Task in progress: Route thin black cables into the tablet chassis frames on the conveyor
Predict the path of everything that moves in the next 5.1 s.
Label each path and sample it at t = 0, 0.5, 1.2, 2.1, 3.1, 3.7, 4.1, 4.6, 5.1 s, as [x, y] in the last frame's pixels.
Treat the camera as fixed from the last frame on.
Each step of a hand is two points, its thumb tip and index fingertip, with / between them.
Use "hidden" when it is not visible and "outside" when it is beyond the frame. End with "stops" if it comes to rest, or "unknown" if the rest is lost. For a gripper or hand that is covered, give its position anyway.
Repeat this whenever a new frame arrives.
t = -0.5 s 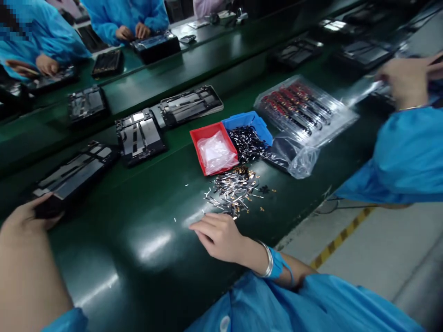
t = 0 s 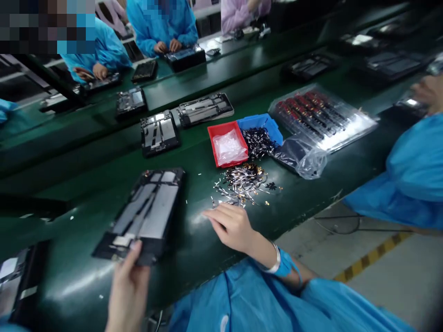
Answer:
black tablet chassis: [144, 214] [187, 231] [198, 240] stops
tablet chassis with pale backing: [204, 110] [204, 110] [204, 110] [204, 110] [204, 110] [204, 110] [204, 110] [204, 110] [186, 120]
thin black cable: hidden hidden [259, 129] [188, 173] [188, 179] [192, 175] [203, 165] [218, 151] [228, 154]
left hand: [146, 246]/[137, 224] [166, 268]/[182, 267] [175, 188]/[178, 188] [192, 178]/[195, 178] [191, 183]/[189, 160] [190, 183]/[189, 161] [190, 181]/[187, 162] [168, 150]/[167, 136] unknown
right hand: [213, 214]/[204, 215] [274, 156]/[269, 155] [259, 129]/[254, 131] [190, 173]/[185, 176] [183, 181]/[182, 181] [194, 167]/[191, 170] [202, 160]/[197, 160] [222, 147]/[215, 145] [226, 153]/[216, 152]

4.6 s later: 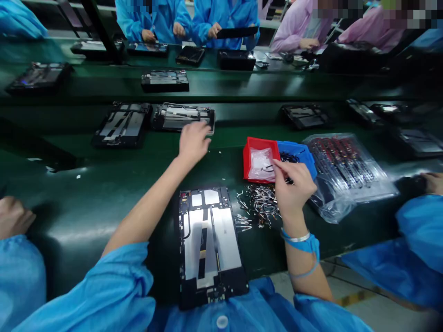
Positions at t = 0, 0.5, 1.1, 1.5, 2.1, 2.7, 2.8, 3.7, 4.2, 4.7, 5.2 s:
tablet chassis with pale backing: [183, 117] [198, 120] [212, 124] [210, 147] [204, 250] [189, 248] [190, 246] [197, 239] [202, 235] stops
thin black cable: [269, 167] [281, 174] [264, 174] [274, 174] [234, 207] [174, 240] [175, 244] [175, 283] [185, 321] [182, 328] [179, 325]
right hand: [274, 165]/[269, 161] [277, 172]/[269, 168] [272, 172]/[263, 172] [277, 173]/[270, 171] [234, 200]/[239, 197] [171, 231]/[175, 223] [170, 233]/[178, 223] [182, 267]/[177, 271] [187, 272]/[177, 268] [168, 243]/[177, 246] [166, 242]/[177, 248]

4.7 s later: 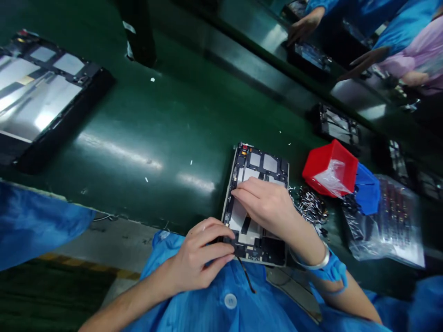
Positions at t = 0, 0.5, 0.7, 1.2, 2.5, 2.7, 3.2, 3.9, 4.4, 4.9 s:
thin black cable: [244, 270] [240, 265] [241, 263] [240, 237] [244, 210] [244, 201] [241, 189] [241, 188] [242, 187] [243, 185]
left hand: [231, 251]/[240, 256] [230, 249]/[232, 252] [230, 248]/[232, 251] [232, 233]/[236, 242] [243, 213]/[243, 221] [226, 207]/[229, 197] [224, 214]/[233, 197] [227, 207]/[232, 193] [235, 214]/[238, 195] [237, 216]/[239, 195]
right hand: [239, 191]/[236, 198] [234, 190]/[236, 200] [234, 191]/[237, 199] [318, 154]/[306, 143] [246, 209]/[248, 213] [247, 194]/[252, 200] [243, 181]/[250, 186] [244, 183]/[249, 187] [245, 183]/[248, 187] [245, 183]/[246, 185]

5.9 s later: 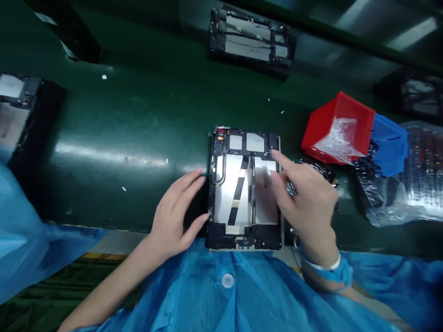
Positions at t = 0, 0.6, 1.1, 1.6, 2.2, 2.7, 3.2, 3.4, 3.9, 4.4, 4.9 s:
tablet chassis with pale backing: [245, 189] [197, 111] outside outside outside outside outside hidden hidden hidden hidden
black tablet chassis: [251, 39] [251, 39] [251, 39] [271, 51] [304, 72] [252, 196] [242, 203] [247, 211] [256, 211] [255, 216] [255, 216]
thin black cable: [222, 177] [158, 75] hidden hidden hidden hidden hidden hidden hidden hidden hidden
thin black cable: hidden hidden hidden hidden hidden hidden hidden hidden hidden [376, 170] [417, 178]
left hand: [209, 213]/[212, 179] [153, 154]/[143, 131] outside unknown
right hand: [269, 172]/[265, 155] [278, 166]/[267, 143] [282, 163]/[269, 157] [279, 169]/[267, 163] [293, 149]/[285, 134] [308, 189]/[287, 172] [273, 193]/[277, 176] [306, 190]/[300, 177] [420, 182]/[409, 176] [390, 163]/[394, 163] outside/[439, 170]

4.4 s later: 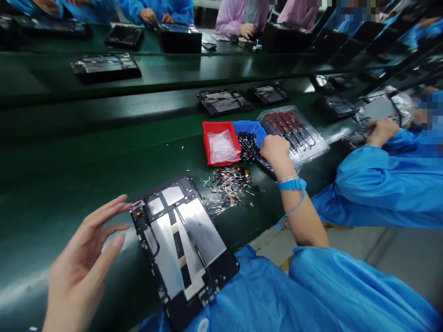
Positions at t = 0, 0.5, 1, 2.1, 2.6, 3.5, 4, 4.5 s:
thin black cable: [261, 153] [274, 150] [266, 146] [157, 186] [175, 198] [174, 187] [173, 185] [176, 184]
left hand: [126, 230]/[126, 205] [177, 205]/[187, 195] [173, 207]/[185, 197] [168, 196]/[178, 195] [179, 208]/[187, 209] [182, 205]/[189, 201] [176, 200]/[183, 191] [179, 208]/[178, 174]
right hand: [262, 146]/[266, 144] [279, 141]/[278, 140] [268, 144]/[267, 144] [174, 204]/[172, 205] [179, 190]/[176, 196] [182, 199]/[174, 200] [214, 154]/[208, 152] [175, 202]/[169, 202]

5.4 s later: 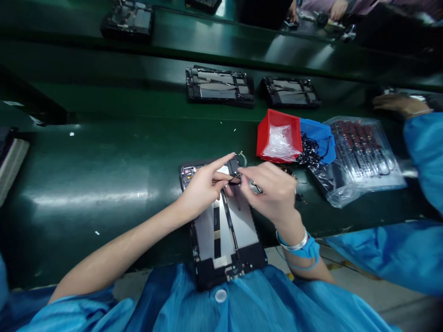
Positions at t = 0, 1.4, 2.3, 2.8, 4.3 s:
thin black cable: [237, 175] [189, 214] [191, 219] [193, 216] [196, 217]
left hand: [227, 184]/[234, 154] [172, 230]/[178, 213] [174, 242]/[189, 228] [189, 250]/[194, 227] [192, 256]/[196, 225]
right hand: [251, 172]/[242, 170] [190, 200]/[195, 194] [193, 206]/[194, 205] [197, 200]/[198, 203] [225, 199]/[214, 188]

